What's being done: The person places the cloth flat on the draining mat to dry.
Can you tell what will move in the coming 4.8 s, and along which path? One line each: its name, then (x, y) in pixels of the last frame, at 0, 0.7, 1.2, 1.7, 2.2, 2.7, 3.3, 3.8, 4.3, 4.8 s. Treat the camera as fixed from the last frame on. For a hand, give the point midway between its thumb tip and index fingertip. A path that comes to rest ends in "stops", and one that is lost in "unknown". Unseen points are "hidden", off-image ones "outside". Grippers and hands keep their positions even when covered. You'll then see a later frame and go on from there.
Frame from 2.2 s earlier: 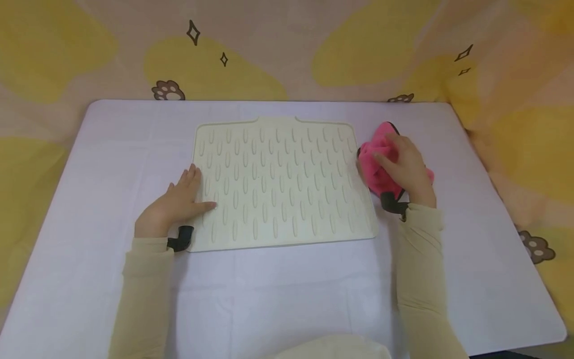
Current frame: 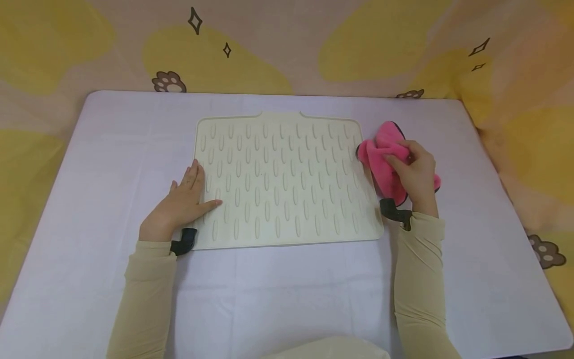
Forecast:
pink cloth with black trim: (387, 162) (380, 163) (373, 165) (369, 165) (364, 166) (356, 166) (348, 166) (345, 165) (342, 166) (336, 169)
right hand: (387, 149) (386, 146) (381, 145) (379, 144) (375, 145) (368, 145) (360, 147) (358, 147) (355, 149) (348, 152)

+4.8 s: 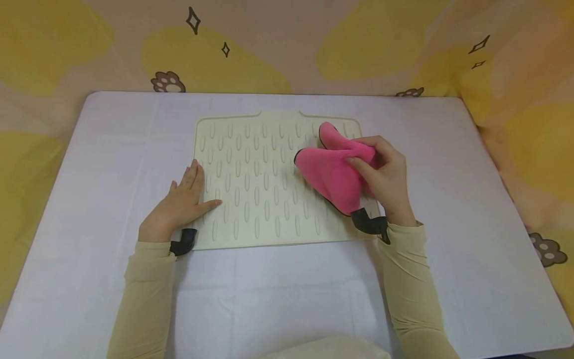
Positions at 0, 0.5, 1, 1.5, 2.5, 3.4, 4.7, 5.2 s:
pink cloth with black trim: (336, 169) (332, 169) (326, 172) (319, 174) (309, 175) (291, 169) (276, 186) (278, 186)
right hand: (348, 151) (345, 152) (340, 155) (333, 158) (324, 160) (303, 150) (287, 174) (284, 182)

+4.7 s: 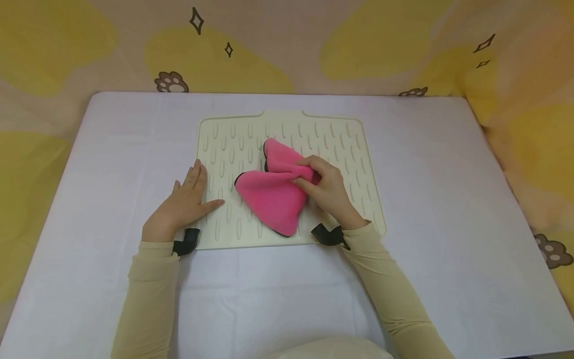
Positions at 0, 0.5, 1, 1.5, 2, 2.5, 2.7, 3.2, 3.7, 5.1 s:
pink cloth with black trim: (279, 186) (281, 186) (282, 186) (282, 187) (284, 186) (286, 184) (285, 183) (281, 178) (287, 177) (281, 178)
right hand: (291, 174) (287, 182) (286, 185) (286, 184) (307, 153) (313, 162) (311, 166) (327, 162) (343, 156) (321, 173)

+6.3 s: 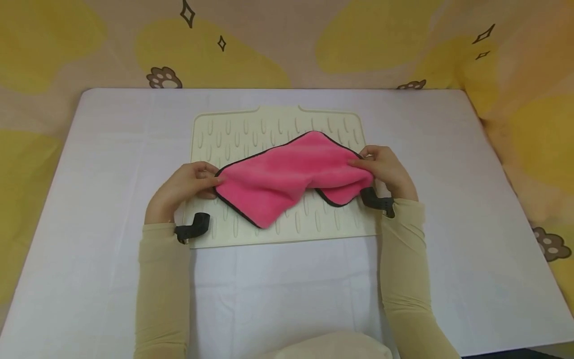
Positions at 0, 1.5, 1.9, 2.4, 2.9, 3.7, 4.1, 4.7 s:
pink cloth with black trim: (289, 173) (283, 169) (281, 167) (280, 168) (275, 168) stops
left hand: (217, 179) (202, 166) (199, 158) stops
right hand: (351, 163) (348, 169) (343, 170) (342, 168) (342, 174) (323, 163) (330, 160) (327, 159)

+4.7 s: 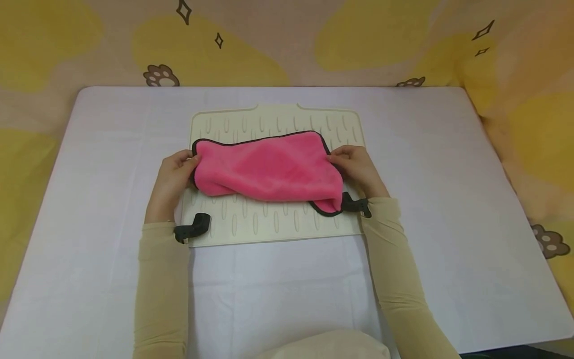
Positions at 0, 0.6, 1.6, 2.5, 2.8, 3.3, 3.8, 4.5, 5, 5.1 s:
pink cloth with black trim: (270, 169) (271, 165) (275, 150) stops
left hand: (197, 157) (196, 148) (206, 134) (205, 132) (199, 153) (203, 160) (211, 165) (202, 158) (199, 153) (199, 153)
right hand: (325, 157) (333, 151) (336, 136) (338, 140) (337, 153) (337, 170) (339, 164) (342, 164) stops

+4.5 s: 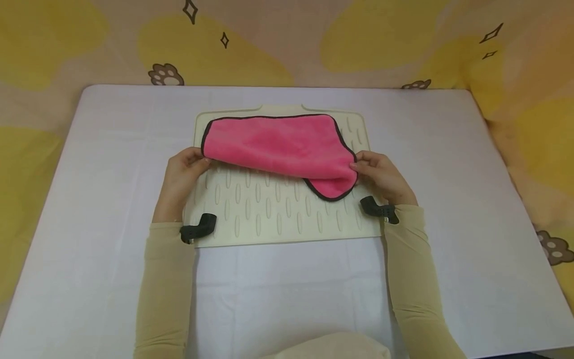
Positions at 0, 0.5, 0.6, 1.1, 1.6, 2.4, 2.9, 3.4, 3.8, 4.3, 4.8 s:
left hand: (206, 158) (204, 154) (204, 153) (202, 151) (205, 152) (214, 162) (224, 171) (221, 172) (216, 170) (219, 179) (222, 183)

